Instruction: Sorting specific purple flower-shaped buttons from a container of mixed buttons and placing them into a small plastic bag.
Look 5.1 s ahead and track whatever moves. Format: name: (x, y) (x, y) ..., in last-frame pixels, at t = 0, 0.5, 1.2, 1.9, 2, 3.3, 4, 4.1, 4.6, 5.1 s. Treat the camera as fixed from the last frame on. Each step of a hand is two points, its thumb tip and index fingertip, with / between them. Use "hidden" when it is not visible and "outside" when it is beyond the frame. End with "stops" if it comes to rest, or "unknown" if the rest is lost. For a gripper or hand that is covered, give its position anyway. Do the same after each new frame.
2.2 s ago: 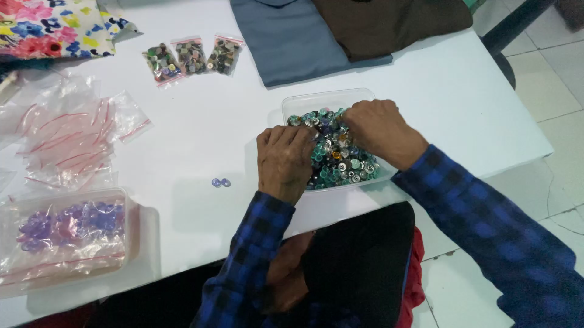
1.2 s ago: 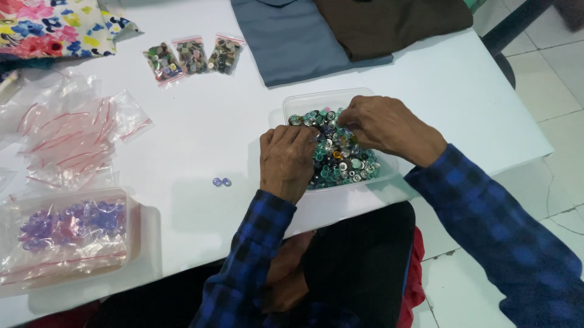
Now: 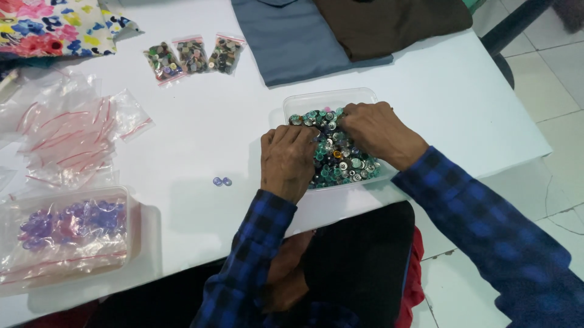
cluster of purple buttons: (223, 181) (223, 181) (223, 181) (223, 181) (223, 181) (213, 192) (219, 194) (220, 194) stops
left hand: (314, 142)/(317, 134) (313, 145)/(318, 136) (313, 144)/(317, 137) (319, 143)/(318, 138) (319, 143)/(318, 138) (212, 203)/(201, 190) (217, 205)/(212, 193) (216, 206)/(212, 193) (217, 210)/(216, 196) (221, 209)/(216, 192)
right hand: (356, 129)/(351, 130) (358, 129)/(353, 127) (353, 139)/(343, 129) (331, 145)/(319, 118) (331, 146)/(318, 120) (219, 204)/(213, 189) (219, 207)/(215, 185) (223, 204)/(217, 184) (225, 209)/(216, 189) (227, 208)/(222, 187)

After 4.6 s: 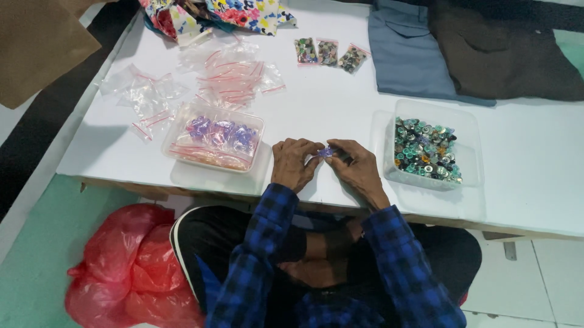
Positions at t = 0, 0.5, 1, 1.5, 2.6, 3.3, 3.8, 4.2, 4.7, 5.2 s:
left hand: (320, 159)/(323, 148) (324, 159)/(325, 145) (321, 153)/(326, 144) (323, 151)/(323, 140) (423, 136)/(426, 136) (425, 133)/(436, 133) (429, 138)/(431, 141) (419, 128)/(427, 124) (420, 129)/(426, 124) (428, 126)/(432, 118)
right hand: (328, 158)/(329, 141) (330, 158)/(333, 141) (329, 153)/(330, 137) (330, 153)/(334, 135) (449, 133)/(443, 128) (468, 127)/(457, 125) (469, 134)/(464, 129) (456, 136)/(448, 133) (448, 126)/(443, 122) (454, 119)/(445, 104)

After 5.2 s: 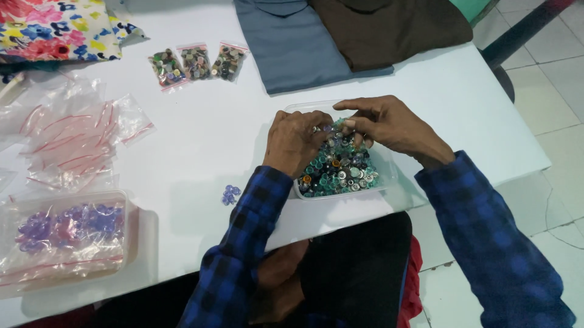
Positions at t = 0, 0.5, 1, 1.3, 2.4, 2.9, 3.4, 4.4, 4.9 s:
left hand: (326, 135)/(327, 125) (327, 135)/(329, 127) (326, 135)/(328, 126) (327, 135)/(327, 129) (326, 127)/(328, 121) (335, 127)/(331, 122) (338, 135)/(338, 127) (337, 137)/(341, 118) (329, 139)/(337, 109)
right hand: (348, 125)/(334, 107) (364, 149)/(361, 143) (352, 147)/(348, 139) (351, 148)/(350, 145) (338, 147)/(332, 139) (341, 134)/(333, 127) (344, 133)/(335, 128) (346, 139)/(338, 127) (342, 142)/(334, 132)

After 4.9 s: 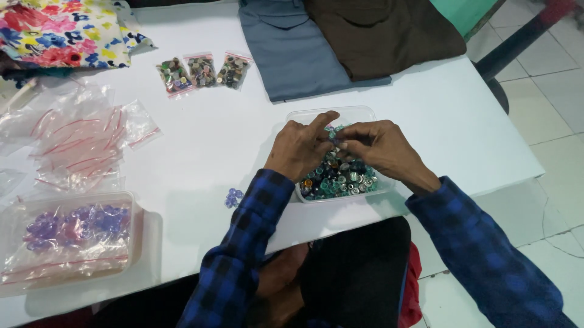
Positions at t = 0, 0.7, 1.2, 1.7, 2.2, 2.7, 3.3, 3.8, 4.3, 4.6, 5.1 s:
pinch of purple buttons: (333, 138) (306, 151) (277, 164) (227, 214) hidden hidden hidden hidden hidden hidden hidden
left hand: (328, 145)/(336, 116) (335, 145)/(333, 142) (264, 160)/(264, 164) (223, 215)/(219, 211) (227, 216)/(221, 199) (226, 214)/(222, 201) (223, 221)/(218, 216) (218, 218)/(214, 203) (213, 216)/(211, 198) (214, 214)/(210, 202) (222, 215)/(212, 192)
right hand: (341, 147)/(333, 137) (340, 148)/(331, 140) (286, 170)/(287, 154) (231, 220)/(233, 212) (232, 221)/(232, 194) (233, 216)/(227, 194) (233, 217)/(230, 194) (233, 217)/(229, 195) (227, 215)/(223, 194) (231, 214)/(227, 187) (242, 219)/(240, 197)

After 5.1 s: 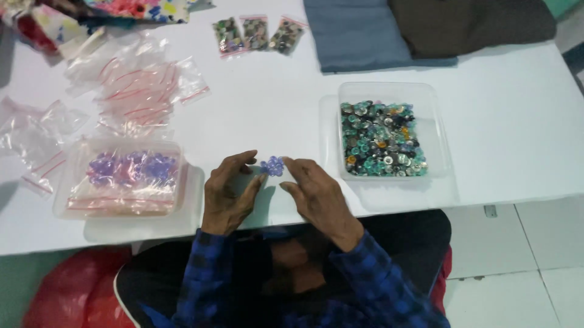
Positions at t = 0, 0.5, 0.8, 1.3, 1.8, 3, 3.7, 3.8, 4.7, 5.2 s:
left hand: (262, 175)/(256, 151) (379, 141)/(383, 135) (369, 133)/(383, 128) (378, 117)/(386, 110) (378, 120)/(381, 119) (392, 124)/(396, 117) (385, 120)/(389, 115) (383, 120)/(388, 118) stops
right hand: (282, 183)/(283, 160) (419, 141)/(401, 137) (399, 128)/(383, 123) (420, 128)/(401, 130) (415, 119)/(411, 115) (404, 121)/(390, 119) (423, 122)/(410, 116) (421, 130)/(407, 128) (422, 138)/(414, 137) (434, 132)/(424, 127)

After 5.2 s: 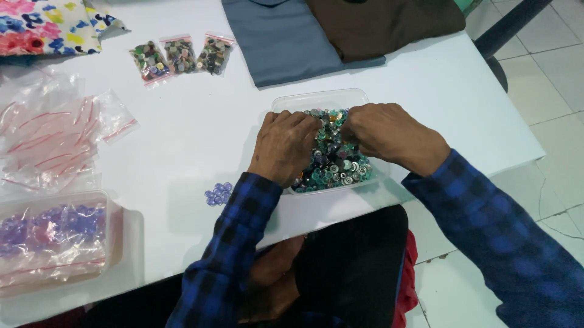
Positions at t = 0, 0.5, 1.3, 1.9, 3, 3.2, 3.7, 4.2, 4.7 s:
small clear zip bag: hidden hidden hidden hidden (74, 131) (74, 131) (89, 127) (126, 137) (107, 161)
left hand: (315, 131)/(317, 132) (313, 136)/(316, 133) (323, 136)/(322, 129) (183, 205)/(177, 199) (182, 207)/(170, 187) (152, 201)/(147, 184) (146, 204)/(145, 189) (143, 212)/(146, 204) (146, 213)/(149, 202)
right hand: (363, 137)/(355, 133) (359, 140)/(358, 147) (332, 132)/(322, 127) (232, 232)/(224, 224) (191, 226)/(200, 181) (157, 204)/(168, 176) (109, 148)/(108, 134) (144, 156)/(149, 149) (122, 166)/(120, 159)

